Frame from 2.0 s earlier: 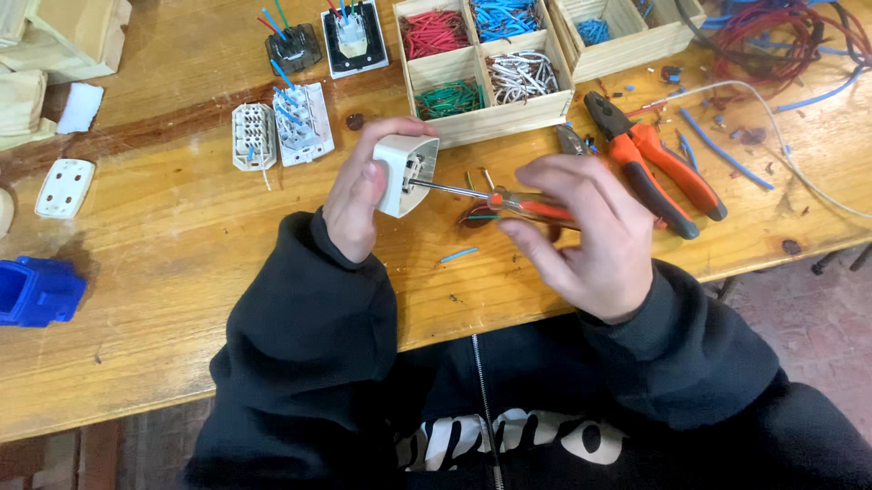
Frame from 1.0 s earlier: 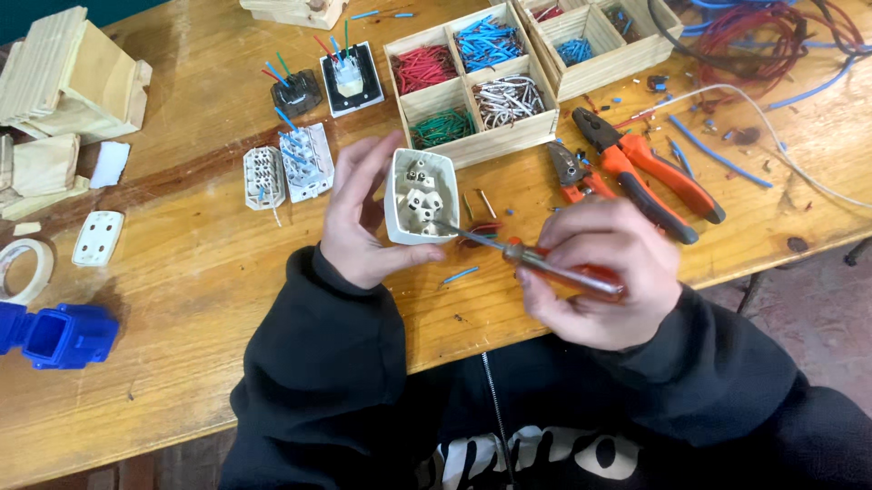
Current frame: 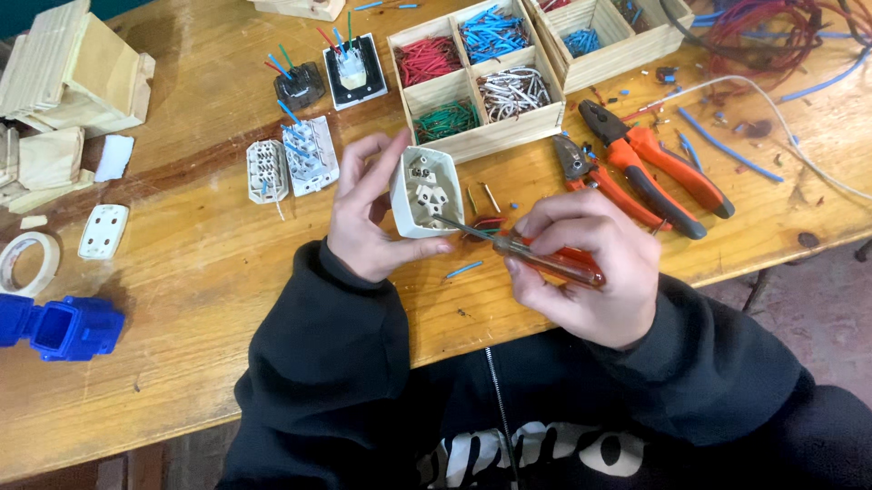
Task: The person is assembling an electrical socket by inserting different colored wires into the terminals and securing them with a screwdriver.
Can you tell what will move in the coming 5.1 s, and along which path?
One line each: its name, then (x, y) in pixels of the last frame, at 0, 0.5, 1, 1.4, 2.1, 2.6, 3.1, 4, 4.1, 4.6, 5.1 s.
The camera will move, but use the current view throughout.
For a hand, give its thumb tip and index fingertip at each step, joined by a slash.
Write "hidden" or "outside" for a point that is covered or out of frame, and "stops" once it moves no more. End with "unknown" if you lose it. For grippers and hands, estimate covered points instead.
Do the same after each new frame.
white socket housing: (426, 192) (426, 188) (414, 176) (416, 181) (419, 176) (423, 179) (424, 177) (413, 174) (407, 171) (404, 221) (408, 195)
orange-handled screwdriver: (515, 248) (583, 220) (555, 192) (528, 199) (542, 172) (530, 198) (549, 167) (511, 215) (519, 208) (521, 197) (519, 195)
left hand: (450, 251)/(407, 134) (447, 243)/(404, 130) (438, 216)/(392, 131) (438, 218)/(400, 132) (450, 226)/(397, 129) (439, 236)/(403, 133) (448, 241)/(400, 131) (448, 211)/(398, 130) (435, 204)/(388, 146) (434, 261)/(422, 177) (426, 243)/(416, 163)
right hand: (507, 257)/(537, 248) (575, 232)/(633, 218) (540, 183)/(531, 174) (549, 201)/(548, 203) (544, 183)/(540, 163) (530, 211)/(545, 196) (555, 180)/(547, 159) (510, 216)/(504, 201) (512, 213)/(514, 196) (519, 200)/(521, 185) (516, 202)/(518, 188)

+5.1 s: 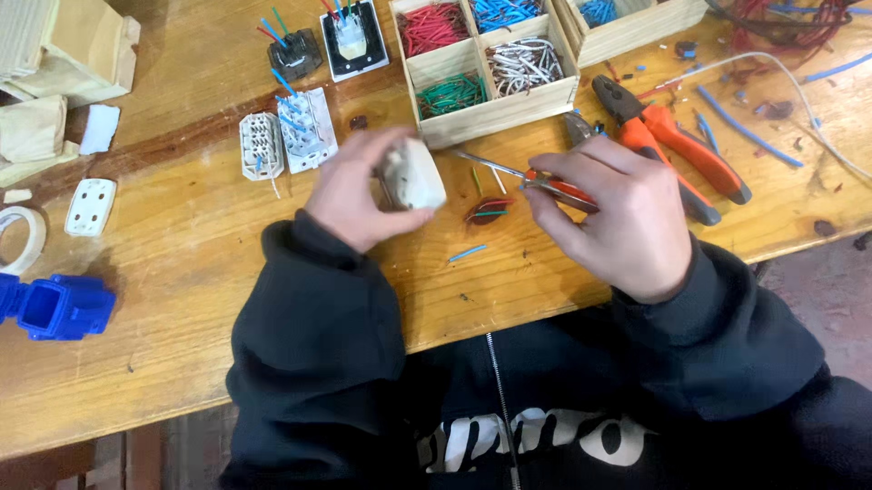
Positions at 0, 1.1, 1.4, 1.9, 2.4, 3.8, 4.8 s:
white socket housing: (411, 176) (412, 159) (410, 155) (418, 159) (412, 158) (418, 165) (421, 157)
orange-handled screwdriver: (531, 178) (515, 212) (515, 207) (523, 206) (520, 221) (549, 170) (570, 171)
short blue wire: (467, 253) (467, 253) (467, 253) (467, 253) (467, 253) (467, 253) (491, 226)
left hand: (431, 227)/(421, 142) (429, 206)/(388, 115) (426, 201)/(380, 112) (437, 207)/(394, 115) (429, 200)/(385, 111) (437, 222)/(397, 107) (444, 214)/(404, 104)
right hand: (528, 186)/(531, 170) (504, 221)/(506, 206) (508, 219)/(504, 199) (514, 219)/(503, 201) (503, 233)/(499, 218) (542, 174)/(557, 164) (508, 228)/(517, 231)

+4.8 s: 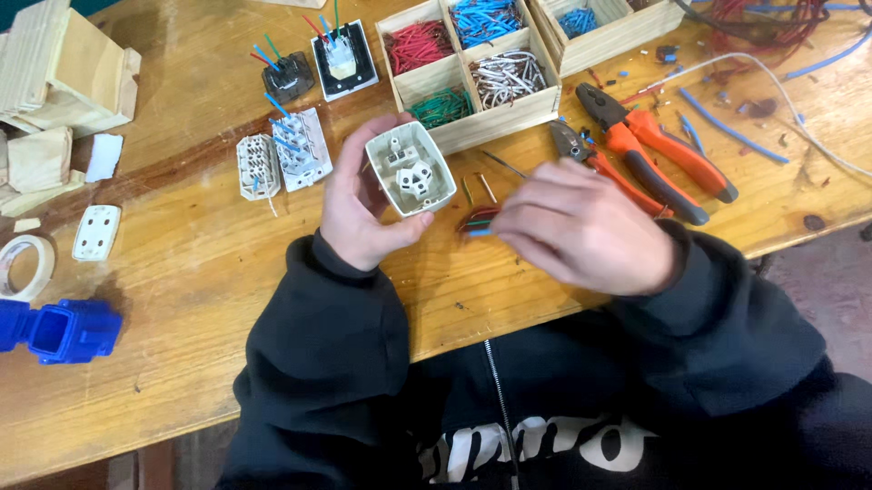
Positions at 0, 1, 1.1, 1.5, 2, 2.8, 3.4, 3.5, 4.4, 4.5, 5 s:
white socket housing: (410, 169) (433, 183) (434, 182) (433, 184) (437, 181) (434, 182) (441, 186) (441, 185) (431, 179) (425, 175) (416, 165)
orange-handled screwdriver: (526, 177) (526, 177) (526, 177) (526, 177) (526, 177) (526, 177) (526, 177) (526, 177) (526, 177) (526, 177) (532, 195)
short blue wire: (480, 233) (464, 210) (465, 210) (467, 214) (471, 212) (467, 206) (466, 211) (467, 210) (468, 218) (460, 215) (450, 207)
left hand: (435, 223)/(391, 119) (449, 230)/(426, 134) (450, 231)/(424, 133) (458, 231)/(419, 134) (468, 234)/(419, 136) (471, 214)/(405, 140) (479, 213)/(420, 153) (475, 212)/(420, 153) (464, 224)/(406, 124) (458, 214)/(410, 122) (447, 209)/(405, 125)
right hand: (496, 234)/(505, 237) (480, 218)/(472, 212) (478, 226)/(469, 216) (472, 227)/(471, 235) (480, 228)/(474, 235) (484, 205)/(474, 205) (483, 215)/(483, 211) (480, 216)/(477, 220) (532, 152)/(551, 132) (526, 178)/(543, 156) (529, 194)/(560, 194)

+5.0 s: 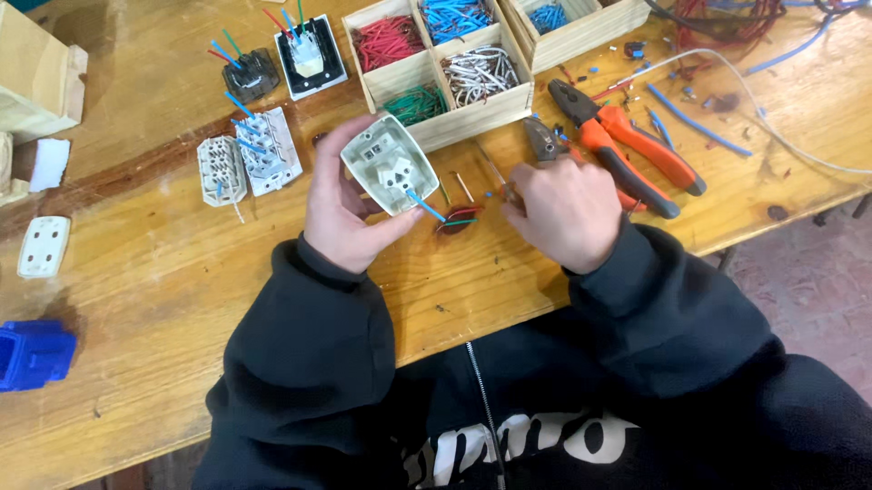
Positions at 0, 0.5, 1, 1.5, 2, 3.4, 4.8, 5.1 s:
orange-handled screwdriver: (510, 193) (478, 208) (456, 221) (451, 226) (442, 229) (439, 227) (447, 223) (457, 228)
short blue wire: (426, 207) (414, 220) (417, 215) (418, 209) (405, 201) (404, 201) (407, 201) (410, 207)
left hand: (423, 209)/(376, 124) (425, 213)/(369, 135) (412, 210)/(373, 136) (408, 202)/(377, 141) (391, 202)/(364, 133) (397, 203)/(367, 133) (405, 204)/(385, 135) (442, 213)/(389, 120)
right hand: (505, 191)/(536, 190) (495, 206)/(487, 203) (477, 229)/(456, 228) (446, 229)/(455, 215) (452, 225)/(451, 223) (453, 222)/(445, 224) (447, 226)/(447, 205) (452, 244)/(459, 213)

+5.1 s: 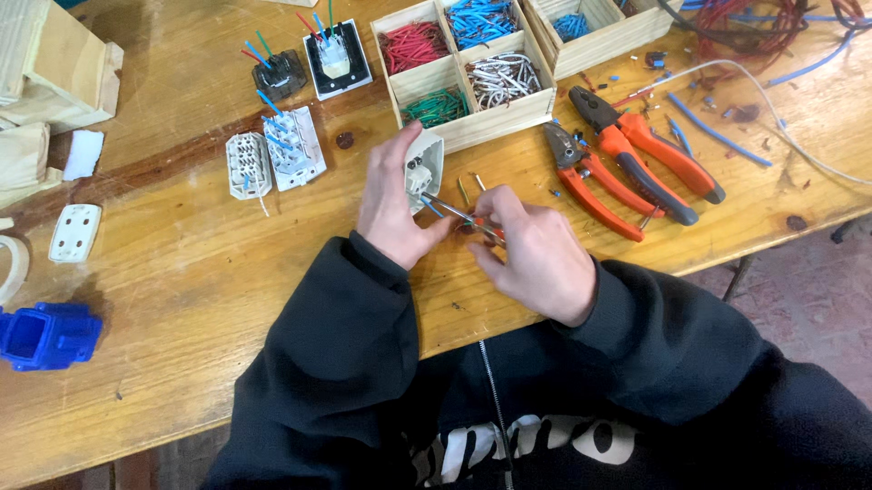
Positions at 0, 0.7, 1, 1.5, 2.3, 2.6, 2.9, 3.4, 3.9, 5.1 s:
white socket housing: (422, 170) (415, 168) (416, 169) (416, 170) (410, 168) (408, 166) (411, 167) (416, 174) (383, 161) (417, 193)
orange-handled screwdriver: (480, 225) (477, 216) (480, 227) (484, 221) (482, 224) (476, 221) (477, 220) (474, 228) (536, 169) (521, 171)
short blue wire: (431, 207) (429, 204) (432, 206) (432, 205) (428, 202) (427, 202) (426, 201) (428, 210) hidden (393, 226)
left hand: (461, 214)/(415, 122) (451, 214)/(408, 139) (456, 214)/(407, 143) (461, 216)/(410, 149) (452, 205)/(402, 149) (454, 210)/(396, 148) (446, 209)/(403, 146) (453, 218)/(411, 154) (433, 208)/(359, 127) (408, 176)/(408, 158)
right hand: (470, 244)/(478, 214) (470, 230)/(470, 218) (461, 230)/(462, 224) (467, 226)/(471, 215) (467, 219)/(458, 194) (459, 224)/(451, 214) (462, 220)/(444, 209) (454, 231)/(436, 212) (525, 178)/(522, 161) (495, 199)/(500, 202)

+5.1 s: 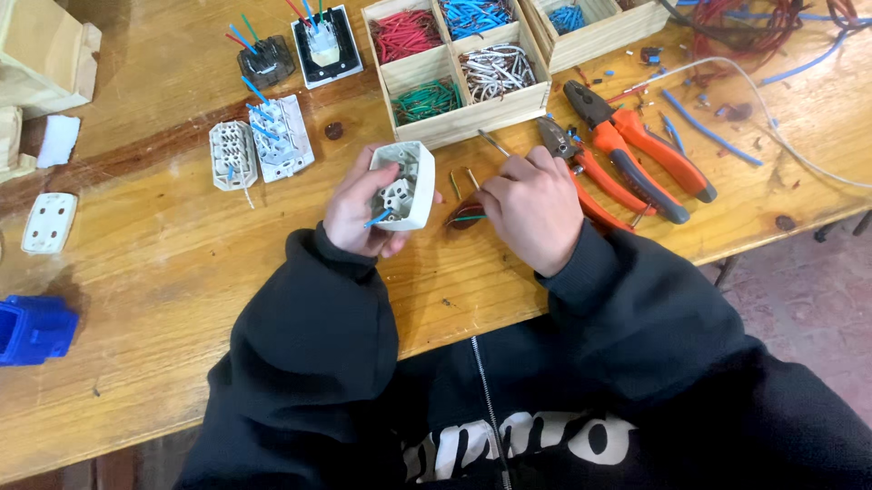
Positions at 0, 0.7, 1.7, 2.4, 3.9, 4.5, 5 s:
white socket housing: (403, 185) (403, 183) (398, 181) (406, 183) (418, 188) stops
short blue wire: (379, 218) (383, 216) (388, 220) (389, 219) (419, 231) (424, 232) (428, 244)
short white wire: (474, 181) (461, 169) (480, 183) (468, 180) stops
short red wire: hidden hidden hidden (459, 185) (440, 212) (438, 209) (444, 225)
left hand: (394, 167)/(395, 148) (393, 165)/(394, 152) (392, 161)/(391, 142) (398, 165)/(403, 147) (408, 167)/(410, 142) (413, 168)/(409, 142) (431, 208)/(405, 141)
right hand: (483, 192)/(489, 196) (488, 172)/(485, 173) (486, 205)/(483, 207) (466, 190)/(468, 191) (453, 210)/(448, 219) (451, 211)/(446, 220) (441, 229)/(459, 221)

